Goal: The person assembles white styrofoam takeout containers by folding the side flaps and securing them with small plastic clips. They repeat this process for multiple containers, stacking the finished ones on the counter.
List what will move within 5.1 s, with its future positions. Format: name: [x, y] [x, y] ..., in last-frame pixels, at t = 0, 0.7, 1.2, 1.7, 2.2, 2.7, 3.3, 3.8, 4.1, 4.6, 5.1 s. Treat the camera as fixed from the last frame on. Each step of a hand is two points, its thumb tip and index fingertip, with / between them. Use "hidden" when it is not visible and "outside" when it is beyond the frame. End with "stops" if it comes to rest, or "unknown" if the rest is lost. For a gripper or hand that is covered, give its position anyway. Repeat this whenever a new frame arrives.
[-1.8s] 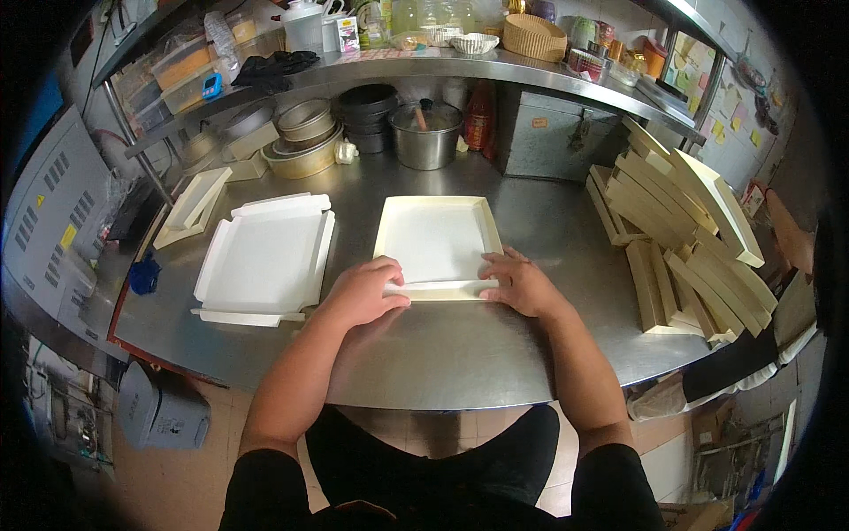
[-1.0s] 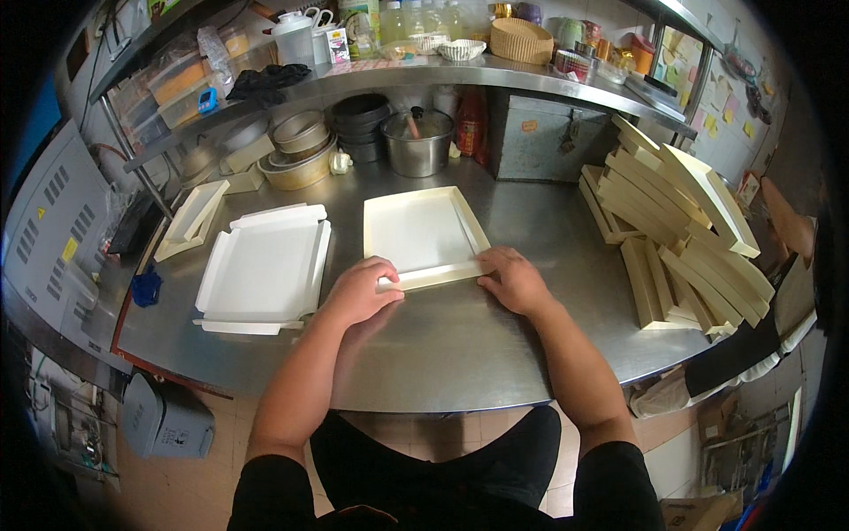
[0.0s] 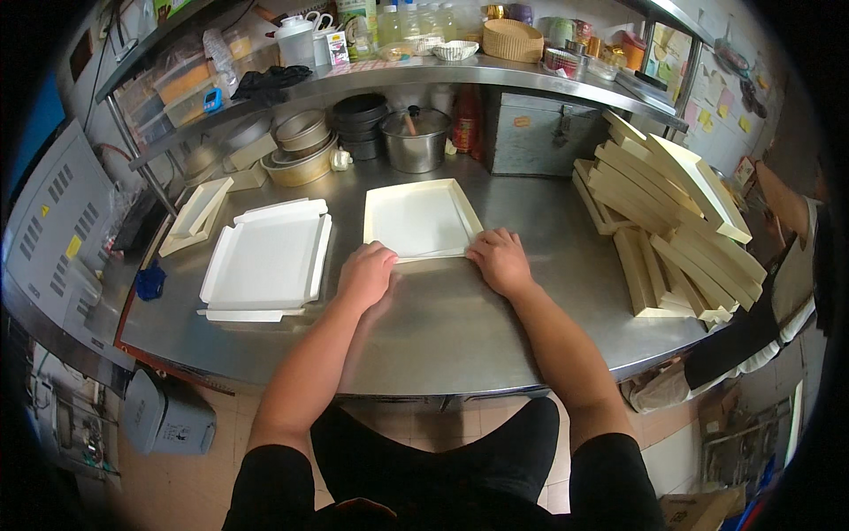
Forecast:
white and cream paper tray: [421, 222] [452, 230] [453, 235] [439, 240] [417, 255] [415, 246] [418, 259] [418, 262] [416, 262] [418, 251] [414, 240]
left hand: [393, 260]/[392, 259] [416, 287]/[420, 276] [420, 286]/[422, 277] [421, 311]/[428, 291] [418, 329]/[418, 307] [415, 330]/[412, 310] [427, 335]/[422, 322] [429, 336]/[425, 328] [425, 345]/[416, 333] [417, 305]/[423, 297] [423, 315]/[423, 305]
right hand: [471, 255]/[472, 253] [459, 275]/[449, 269] [441, 290]/[439, 283] [443, 310]/[438, 303] [447, 328]/[443, 320] [448, 325]/[441, 311] [442, 329]/[439, 315] [448, 333]/[447, 322] [444, 332]/[440, 321] [440, 311]/[443, 295] [454, 334]/[433, 298]

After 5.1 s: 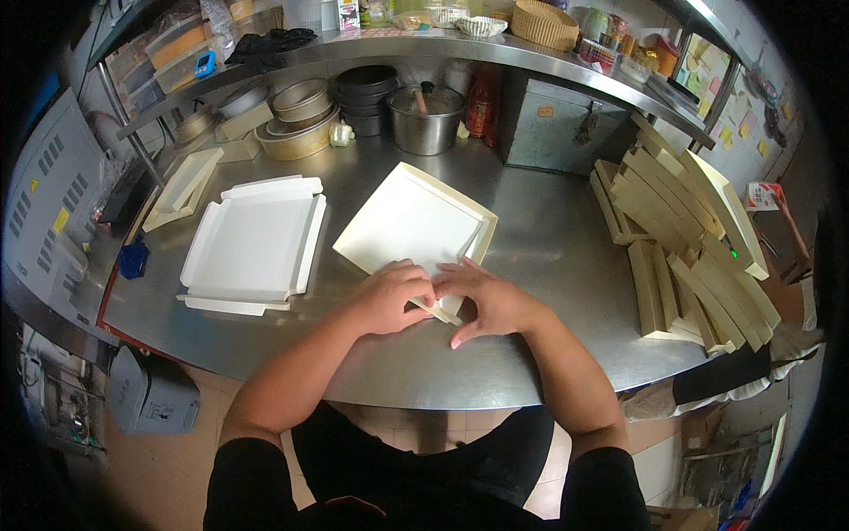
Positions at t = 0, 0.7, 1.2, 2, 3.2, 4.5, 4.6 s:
white and cream paper tray: [418, 232] [433, 235] [429, 238] [428, 239] [222, 151] [178, 181] [178, 181]
white and cream paper tray: [253, 244] [253, 244] [253, 244] [253, 244] [253, 244] [395, 228] [412, 227]
left hand: [421, 315]/[422, 305] [427, 302]/[414, 293] [417, 327]/[417, 319] [423, 323]/[418, 316] [218, 197]/[214, 187] [406, 257]/[403, 246] [422, 260]/[420, 250]
right hand: [453, 340]/[434, 298] [447, 301]/[447, 272] [442, 327]/[433, 301] [441, 334]/[441, 320] [468, 266]/[469, 251] [471, 259]/[475, 243] [466, 267]/[466, 251]

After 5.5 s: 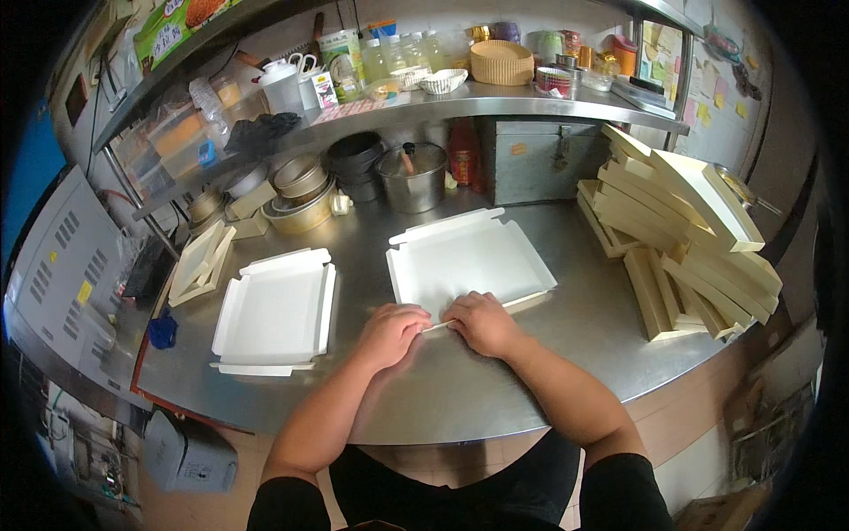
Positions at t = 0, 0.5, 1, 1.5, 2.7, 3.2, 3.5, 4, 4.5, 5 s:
white and cream paper tray: [467, 268] [454, 269] [428, 288] [432, 286] [424, 292] [455, 283] [430, 280] [419, 273] [466, 289] [452, 279]
left hand: [420, 327]/[423, 320] [429, 335]/[425, 324] [436, 365]/[435, 338] [432, 370]/[435, 348] [440, 380]/[428, 365] [424, 342]/[421, 332] [433, 339]/[431, 333] [421, 323]/[407, 317] [455, 374]/[443, 341] [441, 345]/[425, 323]
right hand: [454, 324]/[449, 319] [451, 332]/[444, 327] [449, 360]/[444, 349] [446, 364]/[453, 344] [453, 375]/[448, 363] [467, 336]/[470, 330] [450, 345]/[457, 336] [461, 329]/[454, 319] [448, 335]/[451, 331] [457, 336]/[457, 319]

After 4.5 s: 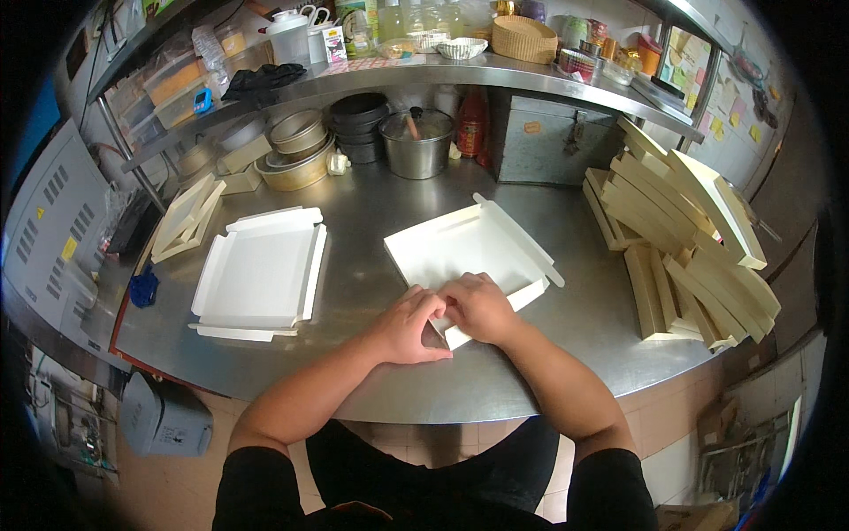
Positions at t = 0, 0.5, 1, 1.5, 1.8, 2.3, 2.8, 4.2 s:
white and cream paper tray: [468, 263] [455, 251] [446, 257] [439, 269] [438, 270] [437, 273] [438, 269] [443, 262]
left hand: [446, 352]/[437, 315] [434, 320]/[420, 295] [428, 337]/[423, 325] [411, 337]/[397, 316] [411, 339]/[398, 313] [410, 343]/[401, 320] [430, 358]/[423, 344] [414, 323]/[418, 299]
right hand: [443, 309]/[446, 305] [452, 312]/[454, 294] [460, 318]/[456, 308] [453, 352]/[458, 333] [449, 353]/[454, 332] [451, 355]/[454, 341] [448, 354]/[445, 340] [475, 311]/[481, 276]

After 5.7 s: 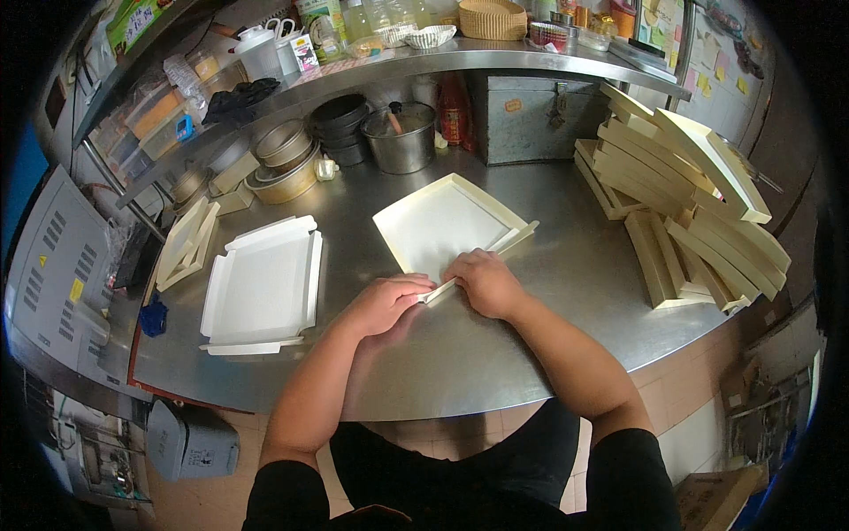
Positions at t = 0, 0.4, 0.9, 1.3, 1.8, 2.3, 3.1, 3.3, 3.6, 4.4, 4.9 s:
white and cream paper tray: [451, 234] [455, 236] [419, 259] [416, 261] [417, 264] [421, 263] [423, 260] [423, 261] [429, 248] [406, 249] [418, 253]
left hand: [419, 299]/[429, 290] [431, 305]/[428, 291] [423, 332]/[420, 309] [415, 348]/[416, 324] [422, 342]/[421, 316] [429, 342]/[424, 329] [431, 338]/[421, 329] [435, 341]/[423, 324] [410, 318]/[412, 307] [430, 314]/[428, 309] [428, 315]/[410, 311]
right hand: [458, 287]/[447, 282] [445, 301]/[441, 292] [448, 331]/[443, 324] [451, 337]/[445, 325] [446, 339]/[440, 328] [445, 338]/[442, 320] [447, 339]/[447, 321] [446, 338]/[443, 319] [459, 298]/[459, 283] [453, 320]/[436, 292] [458, 313]/[441, 294]

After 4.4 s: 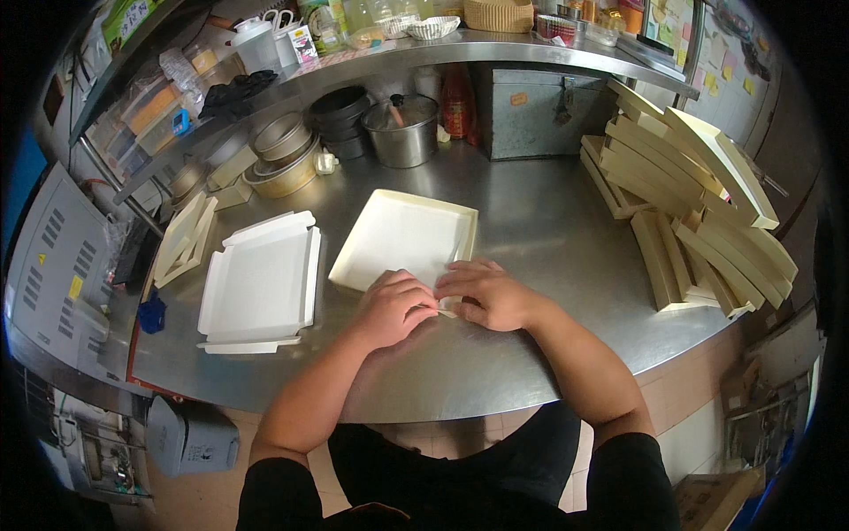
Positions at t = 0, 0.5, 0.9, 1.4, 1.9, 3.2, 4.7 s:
white and cream paper tray: [407, 247] [419, 251] [422, 247] [425, 250] [431, 251] [242, 203] [172, 228]
left hand: [431, 314]/[429, 308] [429, 315]/[410, 311] [429, 324]/[417, 317] [423, 338]/[425, 334] [426, 334]/[417, 323] [239, 253]/[235, 246] [265, 336]/[266, 329]
right hand: [455, 320]/[438, 291] [460, 313]/[442, 294] [446, 322]/[436, 300] [442, 348]/[433, 322] [438, 344]/[438, 317] [483, 259]/[484, 245] [473, 259]/[474, 255]

